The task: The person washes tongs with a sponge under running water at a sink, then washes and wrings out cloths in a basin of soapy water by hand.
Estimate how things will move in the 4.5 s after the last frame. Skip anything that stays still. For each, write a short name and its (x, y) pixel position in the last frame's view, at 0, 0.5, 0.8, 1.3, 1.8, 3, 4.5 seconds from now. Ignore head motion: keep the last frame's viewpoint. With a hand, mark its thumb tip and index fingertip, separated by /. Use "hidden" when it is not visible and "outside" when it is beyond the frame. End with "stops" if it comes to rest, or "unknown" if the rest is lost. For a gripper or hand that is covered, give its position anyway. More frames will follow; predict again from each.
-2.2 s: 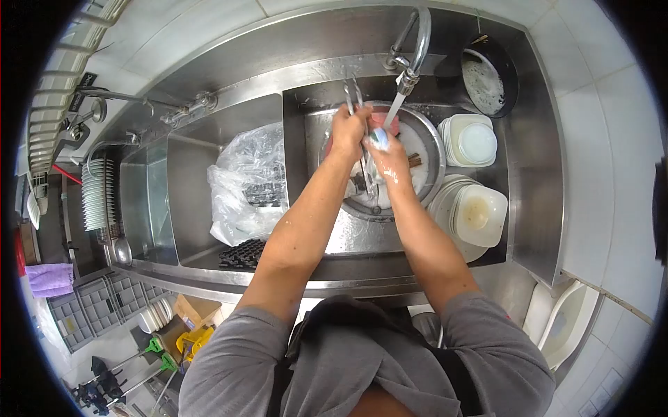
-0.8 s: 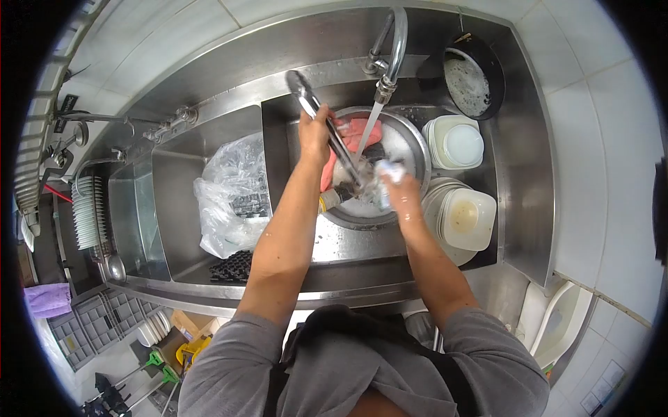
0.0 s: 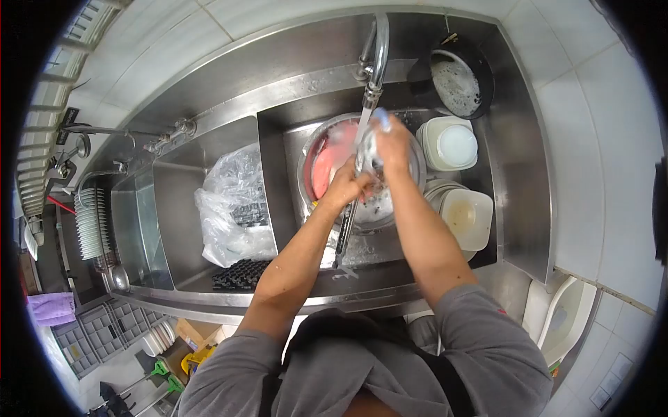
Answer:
metal tongs: (352, 200) (348, 158) (343, 165) (344, 186) (337, 183) (290, 149) (324, 190)
blue sponge: (382, 123) (357, 173) (396, 157) (378, 135) (404, 131) (362, 189) (395, 182)
left hand: (369, 171)/(370, 165) (351, 142)/(359, 127) (348, 136)/(357, 142) (357, 156)/(365, 159) (346, 152)/(350, 161) (258, 118)/(290, 122) (306, 159)/(307, 171)
right hand: (373, 117)/(381, 121) (357, 172)/(364, 156) (390, 157)/(393, 149) (368, 124)/(376, 124) (401, 116)/(401, 116) (368, 177)/(365, 169) (397, 169)/(388, 166)

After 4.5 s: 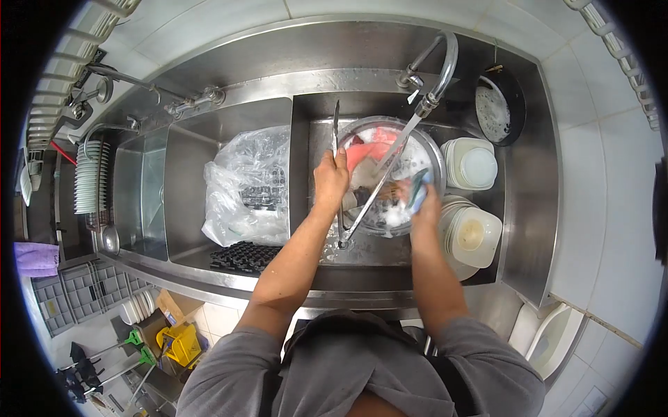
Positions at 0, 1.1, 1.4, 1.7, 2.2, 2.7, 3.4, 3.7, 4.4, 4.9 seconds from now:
metal tongs: (353, 186) (367, 149) (366, 174) (357, 167) (352, 181) (368, 135) (379, 134) (381, 155) (371, 216) (371, 216)
blue sponge: (419, 191) (372, 164) (392, 158) (388, 164) (388, 162) (385, 193) (418, 188) (404, 223) (487, 106) (487, 106)
left hand: (342, 151)/(338, 163) (354, 203)/(349, 173) (352, 226)/(352, 200) (347, 222)/(352, 204) (358, 190)/(364, 192) (390, 145)/(390, 152) (389, 128)/(392, 133) (388, 159)/(386, 153) (376, 178)/(374, 165) (371, 160)/(369, 149)
right hand: (424, 178)/(414, 173) (370, 152)/(377, 138) (394, 138)/(400, 134) (392, 154)/(396, 141) (397, 149)/(392, 146) (383, 185)/(394, 180) (432, 176)/(427, 171) (398, 226)/(406, 209) (419, 136)/(414, 136) (383, 144)/(380, 144)

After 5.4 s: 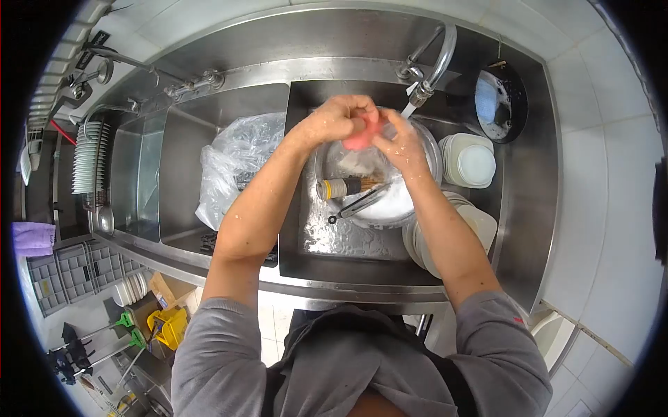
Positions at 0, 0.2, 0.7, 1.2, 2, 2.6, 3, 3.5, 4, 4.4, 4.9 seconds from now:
metal tongs: (360, 203) (360, 203) (360, 203) (360, 203) (360, 203) (360, 203) (360, 203) (360, 203) (360, 203) (360, 203) (354, 221)
pink cloth: (362, 130) (353, 126) (387, 145) (376, 148) (389, 170) (393, 155) (380, 157) (385, 158) (370, 134) (387, 151) (396, 150)
bamboo pot brush: (348, 187) (348, 187) (348, 187) (348, 187) (348, 187) (348, 187) (348, 187) (348, 187) (348, 187) (330, 194) (297, 238)
left hand: (361, 126)/(372, 122) (361, 107)/(371, 95) (363, 126)/(364, 109) (362, 179)/(361, 168) (399, 170)/(405, 165) (374, 154)/(369, 150) (354, 159)/(354, 154) (373, 164)/(372, 162) (372, 136)/(370, 126) (348, 197)/(350, 180) (278, 274)/(275, 247)
right hand: (374, 136)/(376, 111) (372, 134)/(380, 117) (418, 117)/(414, 120) (386, 158)/(386, 149) (383, 118)/(384, 127) (421, 99)/(423, 98) (408, 82)/(406, 85) (409, 95)/(412, 96) (375, 159)/(391, 132) (398, 164)/(409, 158) (370, 202)/(389, 195)

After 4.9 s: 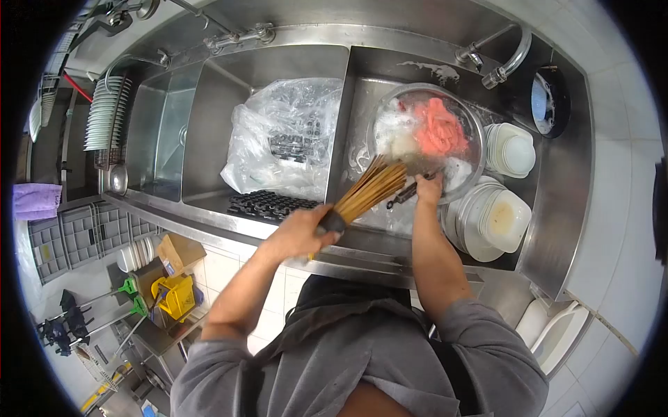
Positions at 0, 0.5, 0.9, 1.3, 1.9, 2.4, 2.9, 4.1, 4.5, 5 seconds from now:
metal tongs: (410, 191) (403, 212) (381, 206) (351, 162) stops
bamboo pot brush: (357, 200) (351, 108) (353, 145) (358, 168) stops
off-white cloth: (402, 146) (402, 146) (402, 146) (402, 146) (411, 139) (441, 126) (424, 128) (434, 154) (451, 146) (439, 81)
left hand: (337, 237)/(331, 209) (360, 143)/(342, 125) (352, 183)/(348, 169) (324, 219)/(325, 200) (411, 147)/(408, 140) (464, 118)/(474, 111) (404, 86)/(406, 80) (431, 164)/(431, 164) (462, 131)/(464, 131) outside
right hand: (418, 176)/(436, 171) (407, 241)/(417, 214) (378, 229)/(389, 205) (345, 185)/(356, 173) (429, 174)/(431, 164) (418, 120)/(429, 101) (454, 152)/(455, 153) (450, 146)/(453, 143) (426, 160)/(431, 144) (458, 143)/(465, 123)

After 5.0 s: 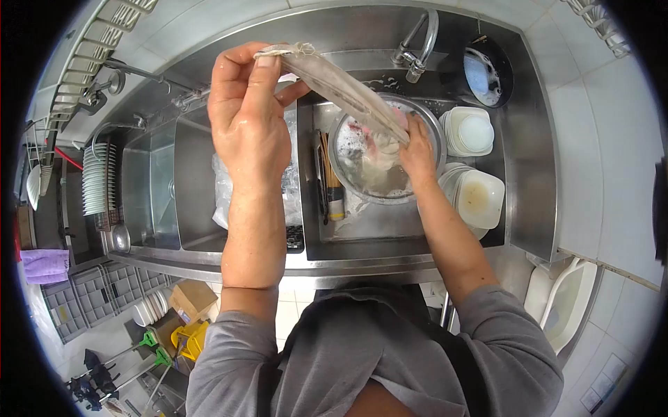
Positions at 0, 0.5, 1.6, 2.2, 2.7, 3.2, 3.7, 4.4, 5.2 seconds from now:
off-white cloth: (350, 96) (310, 149) (372, 177) (375, 170) (380, 142) (304, 165) (348, 172) (333, 206) (308, 199)
left hand: (265, 58)/(267, 48) (209, 98)/(205, 88) (385, 143)/(386, 150) (389, 190)/(385, 188) (372, 147)/(372, 138) (292, 129)/(305, 124) (366, 160)/(378, 126) (332, 210)/(333, 188) (298, 190)/(294, 174)
right hand: (402, 140)/(404, 121) (450, 146)/(444, 113) (384, 151)/(392, 147) (400, 173)/(403, 166) (381, 155)/(383, 134) (325, 173)/(336, 135) (361, 156)/(371, 132) (333, 209)/(335, 191) (326, 211)/(329, 194)

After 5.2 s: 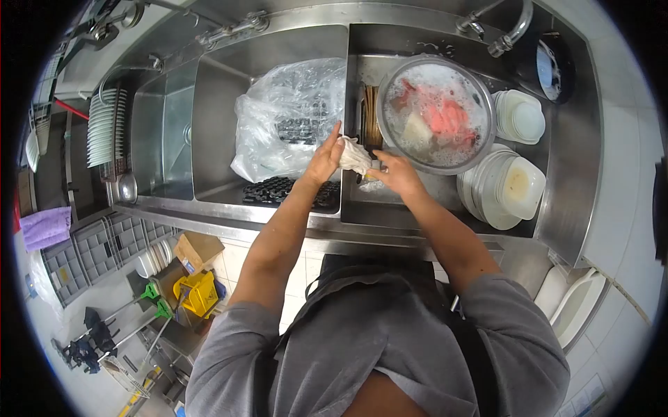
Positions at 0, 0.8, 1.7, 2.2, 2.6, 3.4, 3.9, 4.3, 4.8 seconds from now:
off-white cloth: (416, 130) (424, 130) (465, 122) (457, 128) (460, 111) (442, 138) (457, 84) (451, 84) (487, 119)
left hand: (343, 144)/(339, 125) (377, 120)/(374, 101) (460, 115)/(462, 105) (434, 93)/(433, 89) (404, 51)/(403, 52) (421, 145)/(420, 143) (483, 25)/(482, 28) (399, 75)/(406, 81) (478, 75)/(489, 86)
right hand: (371, 171)/(375, 153) (438, 137)/(435, 130) (477, 124)/(479, 119) (492, 142)/(488, 143) (528, 150)/(523, 148) (467, 156)/(468, 147) (432, 112)/(438, 94) (480, 91)/(479, 62) (469, 134)/(507, 108)

